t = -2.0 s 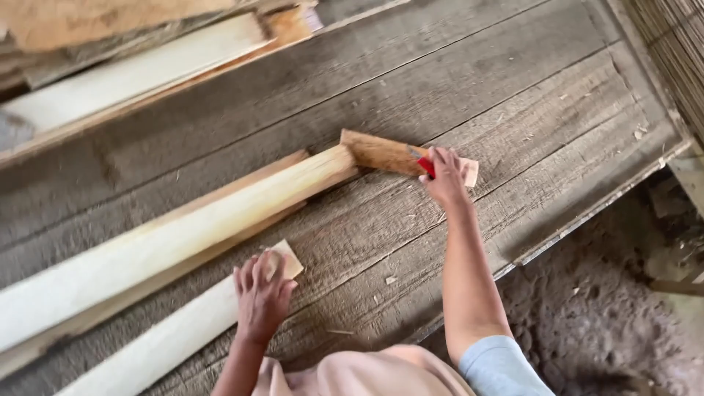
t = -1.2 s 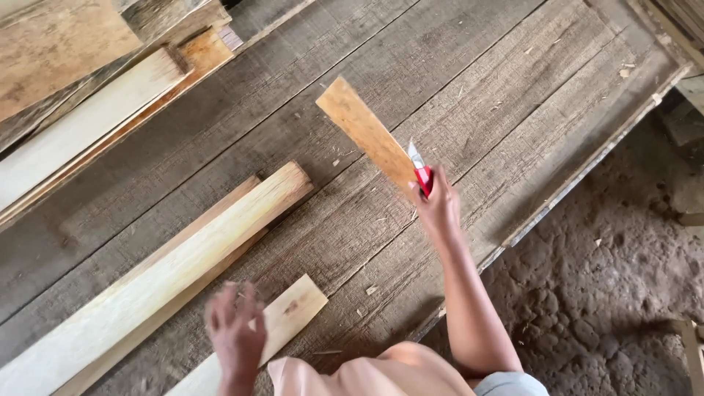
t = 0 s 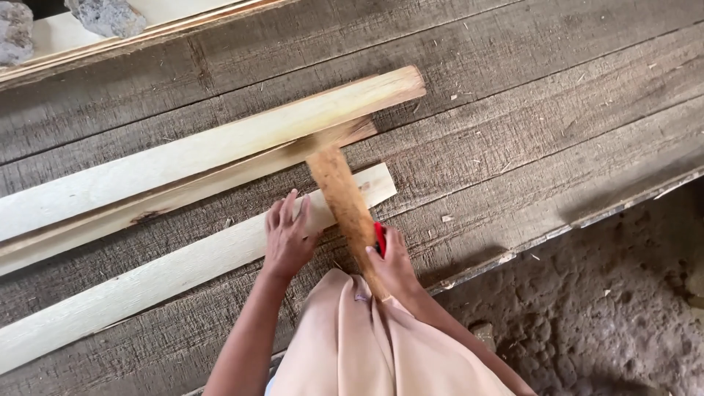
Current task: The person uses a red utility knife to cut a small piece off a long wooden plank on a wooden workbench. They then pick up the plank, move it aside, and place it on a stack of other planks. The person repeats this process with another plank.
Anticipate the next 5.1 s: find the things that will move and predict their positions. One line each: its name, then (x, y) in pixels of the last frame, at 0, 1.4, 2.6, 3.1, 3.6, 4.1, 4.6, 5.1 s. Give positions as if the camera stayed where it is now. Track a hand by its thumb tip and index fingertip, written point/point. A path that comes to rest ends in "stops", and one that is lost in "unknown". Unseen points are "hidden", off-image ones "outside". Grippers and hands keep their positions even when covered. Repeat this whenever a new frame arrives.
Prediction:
red utility knife: (380, 238) (370, 260) (374, 259) (397, 220) (365, 195) (363, 195) (367, 197) (372, 199)
long pale wooden plank: (187, 267) (195, 265) (205, 259) stops
left hand: (317, 227)/(308, 202) (360, 230)/(346, 194) (365, 229)/(346, 191) (361, 234)/(350, 187) (365, 238)/(353, 191) (362, 238)/(353, 192) (366, 239)/(354, 191) (369, 238)/(353, 191)
right hand: (365, 257)/(377, 234) (357, 276)/(378, 242) (364, 275)/(377, 240) (389, 220)/(393, 219) (364, 202)/(368, 199) (366, 208)/(367, 207) (380, 238)/(380, 236) (375, 213)/(378, 209)

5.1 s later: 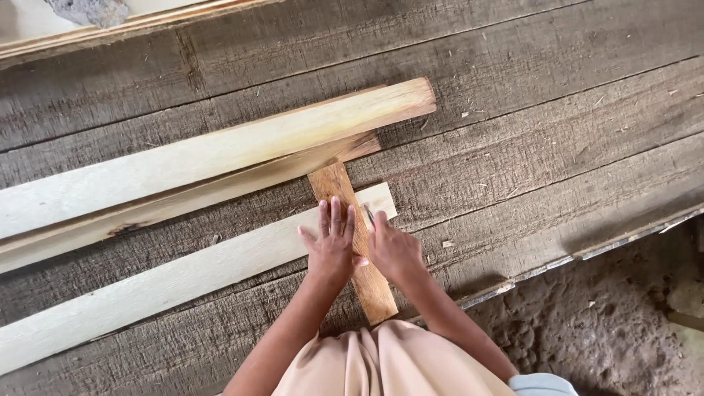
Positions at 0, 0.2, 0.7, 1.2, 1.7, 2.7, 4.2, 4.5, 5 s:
red utility knife: (371, 220) (360, 211) (381, 250) (371, 229) (361, 209) (376, 243) hidden (412, 232) (439, 228)
right hand: (373, 236)/(376, 230) (360, 221)/(364, 219) (363, 232)/(366, 231) (374, 258)/(380, 258) (361, 221)/(365, 218) (373, 255)/(381, 248) (374, 256)/(377, 255) (410, 234)/(410, 236) (378, 219)/(391, 205)

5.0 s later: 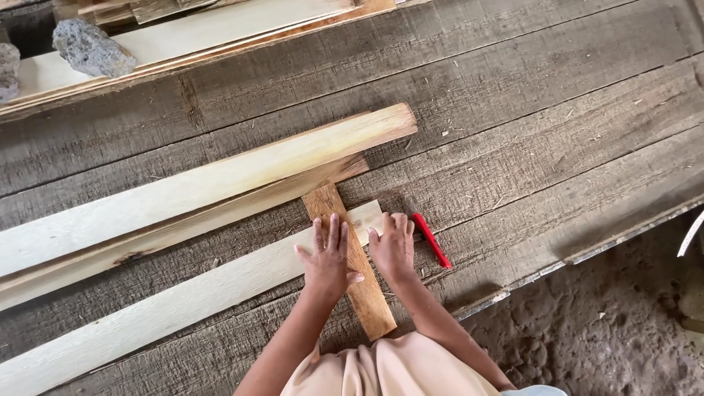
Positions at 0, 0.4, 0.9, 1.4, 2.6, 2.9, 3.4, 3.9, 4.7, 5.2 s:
red utility knife: (431, 240) (431, 240) (431, 240) (431, 240) (382, 260) (371, 265) (343, 284) (436, 248) (415, 261) (355, 288)
short brown wooden slat: (352, 260) (350, 261) (351, 260) (353, 262) (349, 261) (350, 261) (344, 256) (436, 219) (417, 231) (357, 259)
long pale wooden plank: (192, 297) (192, 297) (192, 297) (192, 297) (192, 297) (192, 297) (139, 341) (206, 333) (378, 279) (394, 273)
small square wood offcut: (367, 219) (367, 221) (367, 221) (439, 205) (443, 222) stops
left hand: (362, 278)/(345, 228) (360, 278)/(346, 228) (355, 277)/(346, 227) (364, 278)/(346, 227) (351, 277)/(344, 226) (358, 280)/(344, 227) (283, 289)/(266, 249) (384, 251)/(375, 213) (365, 268)/(375, 241) (217, 309)/(204, 294)
right hand: (371, 235)/(383, 221) (365, 222)/(383, 220) (367, 223)/(382, 217) (416, 221)/(443, 211) (360, 262)/(362, 232) (373, 289)/(372, 258) (339, 295)/(356, 259) (415, 254)/(453, 221) (400, 269)/(434, 229) (349, 297)/(371, 249)

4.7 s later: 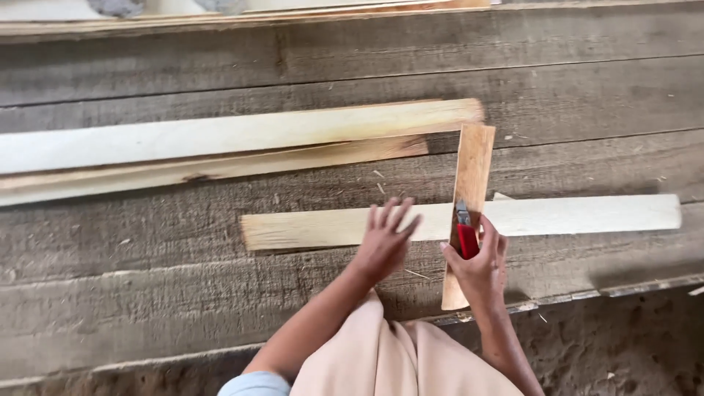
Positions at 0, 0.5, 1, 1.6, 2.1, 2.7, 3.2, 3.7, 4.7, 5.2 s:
red utility knife: (466, 236) (401, 249) (361, 260) (375, 256) (421, 260) (411, 276) (493, 265) (412, 239) (437, 226) (465, 211)
short brown wooden slat: (468, 215) (403, 229) (371, 240) (384, 239) (430, 242) (422, 236) (509, 234) (412, 222) (406, 219) (406, 218)
long pale wooden plank: (451, 222) (459, 228) (487, 227) (502, 220) (547, 232) (213, 97) (232, 207) (246, 186) (267, 178) (267, 178)
left hand: (403, 243)/(421, 218) (259, 246)/(250, 230) (326, 227)/(324, 223) (323, 224)/(326, 219) (402, 254)/(397, 255) (390, 280)/(380, 273) (365, 231)/(361, 241) (372, 195)/(369, 209) (410, 209)/(404, 178) (410, 213)/(408, 184)
right hand: (443, 246)/(484, 218) (388, 262)/(417, 223) (356, 272)/(387, 237) (359, 266)/(400, 240) (395, 264)/(442, 252) (391, 277)/(443, 248) (460, 265)/(520, 248) (396, 257)/(425, 227) (416, 237)/(435, 224) (447, 221)/(454, 211)

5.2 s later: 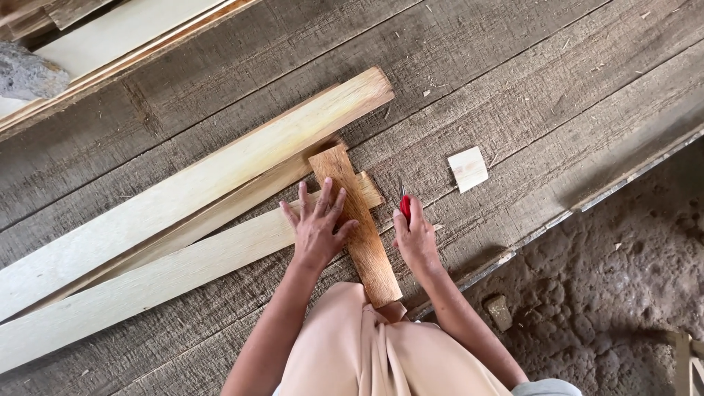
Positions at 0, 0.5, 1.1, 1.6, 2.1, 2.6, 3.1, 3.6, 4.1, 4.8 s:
red utility knife: (405, 208) (392, 207) (395, 198) (370, 197) (367, 193) (364, 193) (375, 217) (379, 202) (363, 189) (365, 189)
right hand: (396, 215)/(402, 198) (386, 213)/(391, 201) (391, 201)/(398, 180) (368, 207)/(370, 201) (367, 203)/(368, 197) (365, 208)/(371, 205) (379, 232)/(383, 231) (378, 213)/(383, 214) (363, 202)/(370, 199) (378, 235)/(381, 232)

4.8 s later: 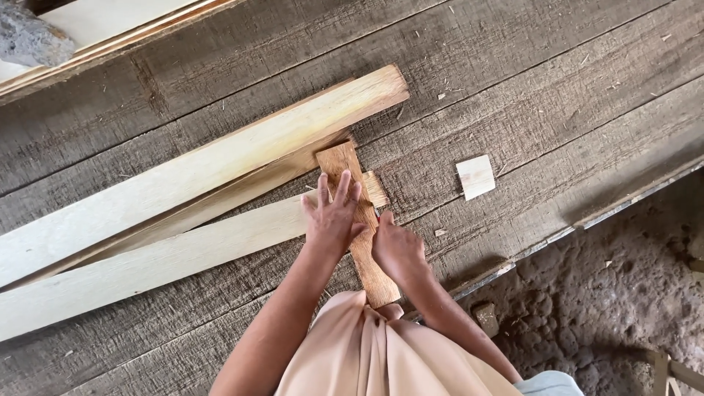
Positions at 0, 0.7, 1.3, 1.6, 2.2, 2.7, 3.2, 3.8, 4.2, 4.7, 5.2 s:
red utility knife: (370, 189) (371, 189) (374, 203) (380, 223) (372, 190) (371, 192) (386, 228) (370, 190) (376, 207) (395, 240) (460, 203)
left hand: (363, 226)/(356, 187) (359, 229)/(357, 189) (362, 225)/(358, 187) (367, 227)/(357, 189) (361, 228)/(357, 189) (359, 225)/(357, 189) (364, 228)/(358, 190) (359, 229)/(358, 189) (361, 227)/(358, 187) (364, 231)/(357, 188) (331, 228)/(324, 188)
right hand: (381, 237)/(383, 234) (370, 199)/(376, 199) (373, 223)/(379, 222) (380, 244)/(385, 244) (370, 203)/(377, 198) (374, 216)/(379, 213) (387, 242)/(391, 242) (370, 203)/(377, 199) (378, 226)/(381, 224) (396, 254)/(399, 254) (349, 251)/(363, 215)

